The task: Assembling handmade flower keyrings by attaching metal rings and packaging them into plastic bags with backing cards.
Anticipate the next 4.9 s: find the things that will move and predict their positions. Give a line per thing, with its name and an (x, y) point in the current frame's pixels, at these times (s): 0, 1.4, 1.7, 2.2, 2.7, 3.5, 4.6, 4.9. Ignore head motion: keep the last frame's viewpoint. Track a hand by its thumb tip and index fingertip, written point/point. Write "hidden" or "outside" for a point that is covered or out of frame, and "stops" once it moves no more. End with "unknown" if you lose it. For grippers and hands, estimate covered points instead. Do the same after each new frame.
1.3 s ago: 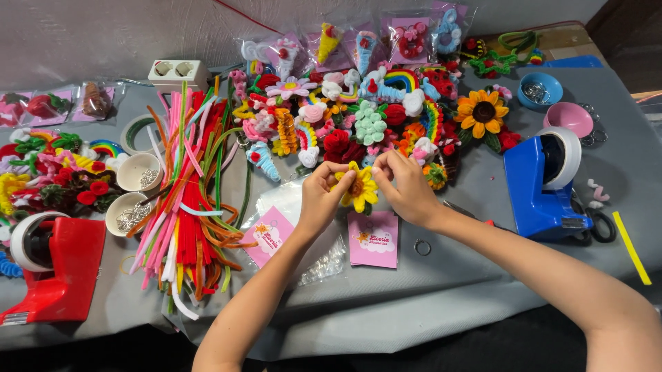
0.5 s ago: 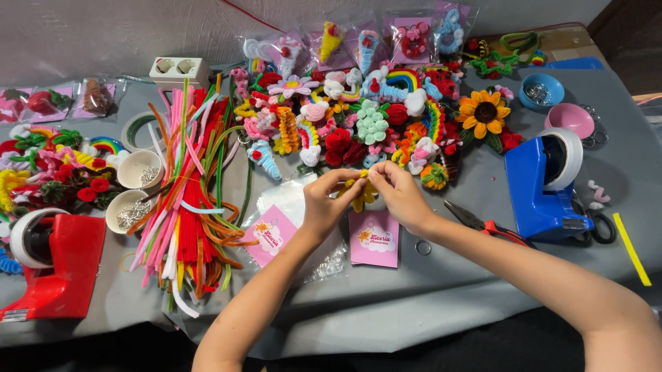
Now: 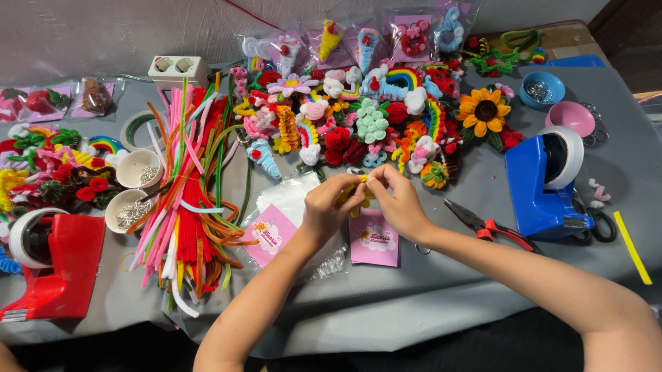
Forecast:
left hand: (366, 184)/(362, 179) (369, 185)/(368, 180) (360, 178)/(362, 174) (361, 178)/(364, 173) (355, 186)/(345, 178) (362, 186)/(353, 189) stops

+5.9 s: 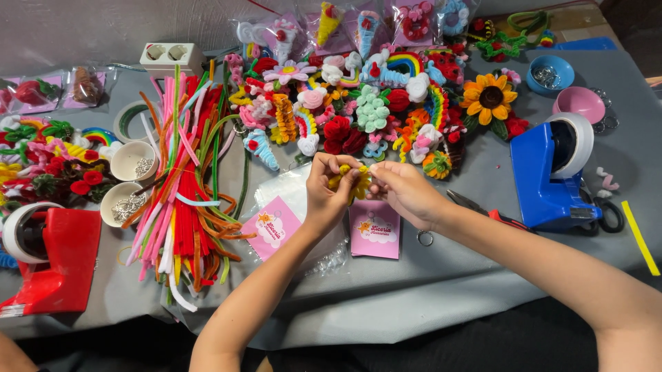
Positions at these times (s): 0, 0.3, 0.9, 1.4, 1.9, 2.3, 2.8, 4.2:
left hand: (355, 167)/(337, 171) (361, 170)/(342, 176) (363, 173)/(347, 192) (368, 179)/(353, 198) (374, 184)/(356, 194) (372, 176)/(347, 179) (370, 176)/(347, 179) (362, 175)/(341, 160)
right hand: (372, 168)/(366, 176) (372, 169)/(366, 176) (372, 175)/(367, 179) (379, 176)/(382, 184) (384, 175)/(390, 185) (377, 175)/(373, 185) (375, 178)/(372, 186) (370, 174)/(368, 172)

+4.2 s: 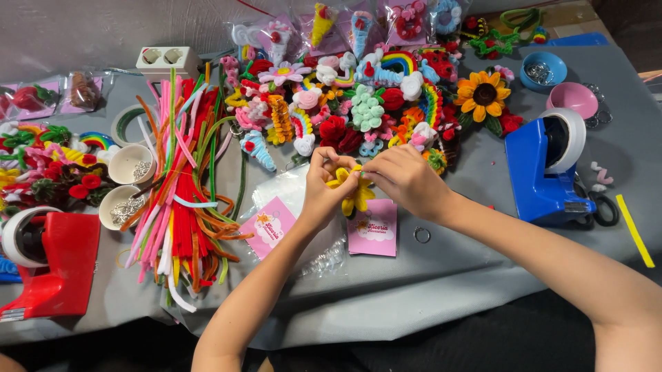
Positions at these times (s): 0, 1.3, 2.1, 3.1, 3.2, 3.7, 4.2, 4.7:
yellow pipe-cleaner flower: (352, 190) (343, 185) (358, 200) (362, 203) (362, 203) (361, 205) (360, 207) (364, 215)
metal key ring: (422, 235) (421, 235) (413, 187) (397, 185) (395, 184) (383, 188) (380, 189) (372, 189)
left hand: (358, 174)/(337, 160) (353, 169)/(336, 156) (371, 186)/(355, 169) (374, 186)/(358, 169) (374, 186)/(359, 170) (373, 188)/(360, 172) (376, 194)/(363, 174) (378, 205)/(372, 186)
right hand: (366, 172)/(364, 171) (425, 242)/(425, 232) (413, 188)/(400, 181) (384, 195)/(386, 179) (384, 192)/(387, 175) (383, 191)/(387, 181) (382, 192)/(386, 178) (371, 195)/(374, 179)

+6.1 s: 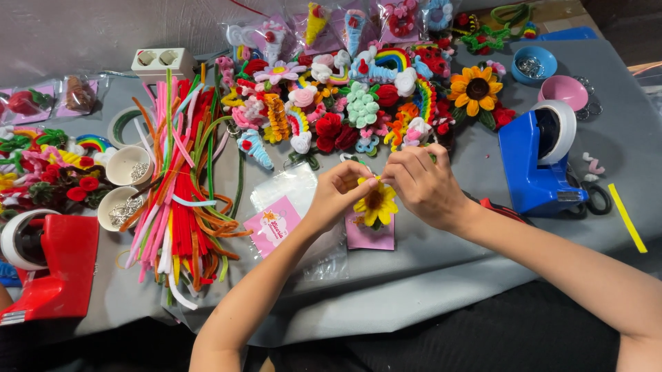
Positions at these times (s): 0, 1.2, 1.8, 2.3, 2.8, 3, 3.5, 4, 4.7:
yellow pipe-cleaner flower: (374, 202) (368, 197) (363, 186) (361, 204) (361, 211) stops
metal key ring: (380, 180) (372, 173) (364, 164) (372, 183) (374, 192) (373, 193) (371, 193) hidden hidden
red and black needle-nose pliers: (483, 207) (478, 210) (442, 172) (429, 201) stops
left hand: (376, 183)/(374, 173) (367, 179)/(368, 178) (364, 169)/(365, 163) (371, 190)/(375, 187) (374, 199)/(378, 196) stops
right hand: (383, 173)/(390, 171) (481, 235)/(495, 226) (468, 177)/(450, 191) (435, 235)/(440, 215) (435, 236)/(438, 217) (432, 234)/(437, 217) (432, 229)/(436, 215) (433, 224)/(440, 195) (427, 220)/(435, 197)

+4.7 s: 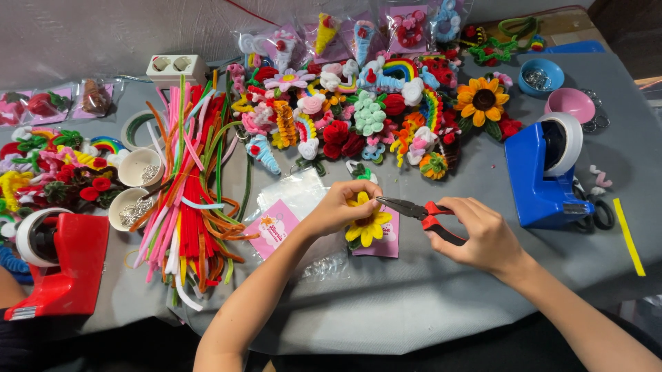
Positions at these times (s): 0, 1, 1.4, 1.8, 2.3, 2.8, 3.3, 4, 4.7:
left hand: (379, 210)/(382, 207) (379, 205)/(380, 200) (375, 198)/(374, 194) (375, 193)/(379, 192) (376, 199)/(378, 195) stops
right hand: (429, 230)/(438, 207) (439, 230)/(446, 220) (432, 242)/(444, 220) (440, 230)/(447, 219) (441, 231)/(448, 221) stops

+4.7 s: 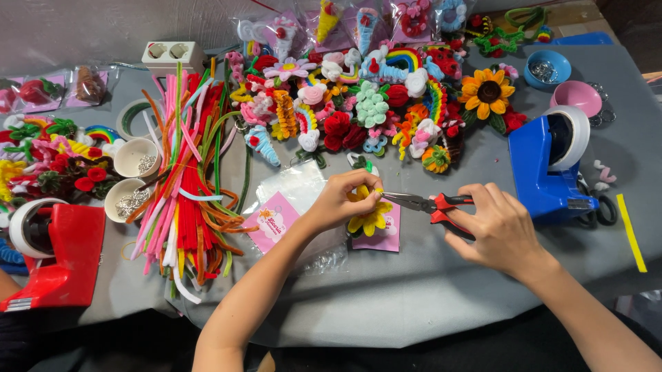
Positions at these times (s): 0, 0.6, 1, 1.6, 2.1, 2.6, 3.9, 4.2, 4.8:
metal key ring: hidden hidden hidden hidden (383, 203) (380, 200) (377, 191) stops
left hand: (379, 195)/(379, 192) (379, 194)/(380, 191) (379, 196)/(378, 199) (378, 203)/(379, 208) (376, 197)/(381, 201) (373, 196)/(378, 198) (373, 197)/(370, 191) stops
right hand: (447, 224)/(455, 217) (443, 226)/(458, 221) (444, 224)/(457, 199) (447, 227)/(455, 205) (434, 225)/(442, 207) (453, 210)/(459, 212) (441, 219)/(452, 218) (442, 215)/(453, 222) (438, 228)/(464, 228)

